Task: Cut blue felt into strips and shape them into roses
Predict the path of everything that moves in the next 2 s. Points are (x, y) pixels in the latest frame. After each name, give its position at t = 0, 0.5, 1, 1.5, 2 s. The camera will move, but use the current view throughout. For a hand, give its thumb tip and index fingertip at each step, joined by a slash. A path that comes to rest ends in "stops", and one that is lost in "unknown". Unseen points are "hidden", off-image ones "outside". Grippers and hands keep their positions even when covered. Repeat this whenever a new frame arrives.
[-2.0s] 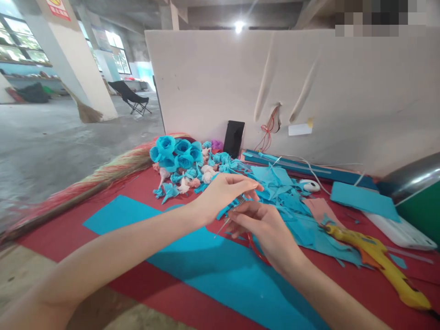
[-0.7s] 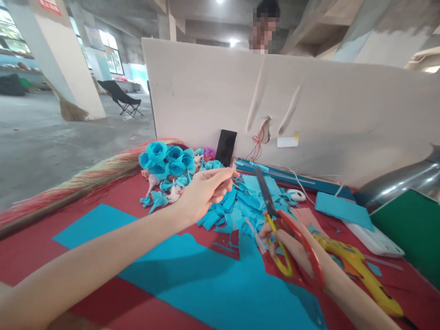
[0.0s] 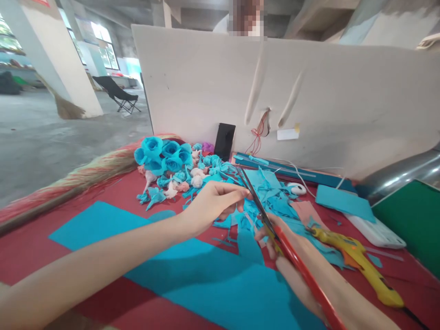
scissors with red and yellow handles: (274, 223) (274, 229) (268, 233) (272, 224) (252, 217)
thin wire: (246, 193) (248, 200) (246, 205) (249, 208) (226, 207)
left hand: (248, 191)/(251, 203) (255, 197)/(248, 216) (251, 202)/(250, 211) (257, 201)/(254, 212) (226, 201)/(227, 213)

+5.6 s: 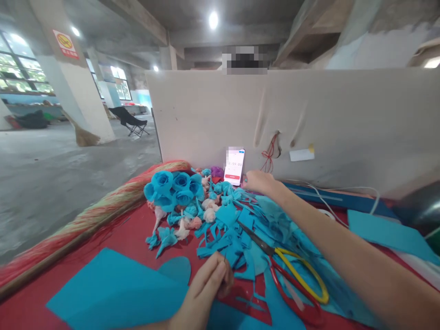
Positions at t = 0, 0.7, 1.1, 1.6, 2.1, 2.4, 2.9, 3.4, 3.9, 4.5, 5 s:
thin wire: (225, 256) (267, 273) (289, 305) (289, 296) (291, 307) (289, 306) (279, 291) (275, 314) (279, 284) (276, 274) hidden
left hand: (225, 259)/(224, 285) (270, 278)/(283, 295) (289, 292)/(296, 311) (282, 285)/(284, 302) (290, 299)/(289, 308) (290, 299)/(290, 308) (275, 273)/(275, 275) (277, 289)/(279, 295) (259, 252)/(255, 260) (247, 238)/(245, 240) outside
right hand: (239, 177)/(243, 174) (267, 317)/(253, 307) (288, 329)/outside (298, 319)/outside (292, 329)/outside (288, 329)/outside (282, 321)/outside outside (305, 322)/outside (316, 308)/outside (327, 288)/(326, 312)

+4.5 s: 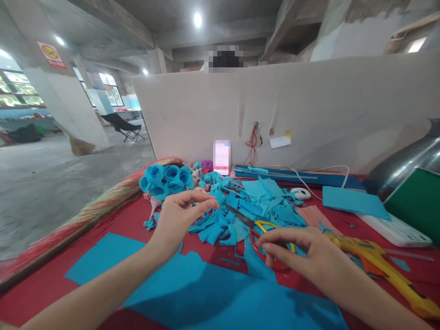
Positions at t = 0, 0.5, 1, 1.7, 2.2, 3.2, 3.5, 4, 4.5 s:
small blue felt flower: (161, 221) (161, 221) (161, 221) (161, 221) (158, 216) (206, 196) (200, 202) stops
left hand: (215, 201)/(214, 203) (219, 289)/(226, 298) (179, 321)/(193, 282) (167, 290)/(176, 284) (144, 239)/(147, 243) (151, 248)/(159, 247) (149, 246)/(158, 242) (151, 184)/(157, 178) (154, 185)/(158, 177)
right hand: (260, 239)/(258, 258) (273, 229)/(274, 247) (218, 247)/(216, 258) (165, 226)/(167, 229) (156, 228)/(152, 234) (207, 178)/(210, 181) (195, 168)/(198, 169) (172, 167)/(176, 164) (179, 164)/(184, 165)

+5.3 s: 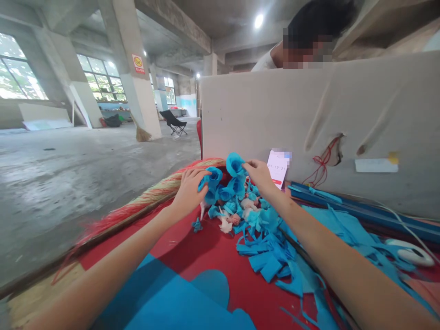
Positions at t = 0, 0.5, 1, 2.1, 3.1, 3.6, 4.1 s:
bunch of blue roses: (222, 181) (220, 183) (219, 183) (219, 191) (224, 185) (219, 186) (218, 185)
left hand: (206, 183)/(212, 176) (196, 177)/(206, 169) (182, 172)/(190, 165) (219, 206)/(231, 196) (224, 188)/(231, 176) (184, 176)/(194, 171) (198, 191)/(202, 180)
right hand: (239, 162)/(240, 165) (235, 165)/(237, 169) (233, 171)/(234, 171) (231, 173)/(232, 173) (231, 171)/(230, 165) (228, 172)/(228, 169) (228, 169)/(227, 169)

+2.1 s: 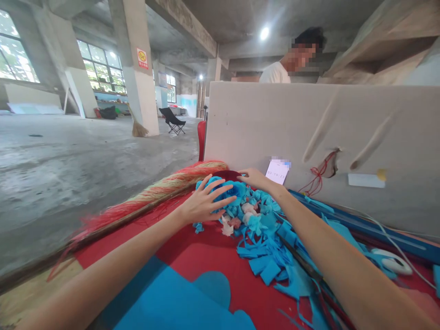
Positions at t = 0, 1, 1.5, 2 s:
left hand: (224, 208)/(236, 199) (228, 192)/(236, 180) (190, 177)/(199, 172) (201, 192)/(205, 182)

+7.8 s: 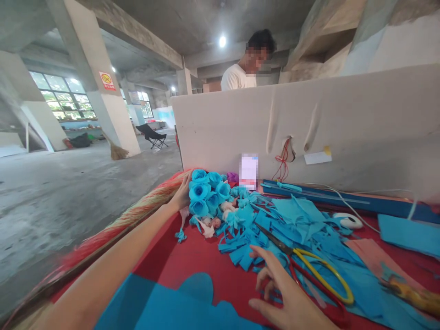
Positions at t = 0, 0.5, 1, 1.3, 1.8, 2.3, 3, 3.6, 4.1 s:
long blue felt sheet: (189, 313) (189, 313) (189, 313) (189, 313) outside outside outside outside outside
curved blue felt scrap: hidden hidden hidden (311, 324) (311, 324) (311, 324) (311, 324) outside outside
left hand: (203, 194)/(203, 181) (193, 202)/(195, 182) (176, 220)/(180, 210) (191, 288)/(209, 293) (189, 286)/(201, 288) (195, 309)/(206, 304) (212, 309)/(231, 297) outside outside
right hand: (252, 298)/(250, 250) (252, 302)/(250, 253) (272, 324)/(254, 305) outside (235, 320)/(217, 301) (296, 307)/(274, 293) outside outside outside

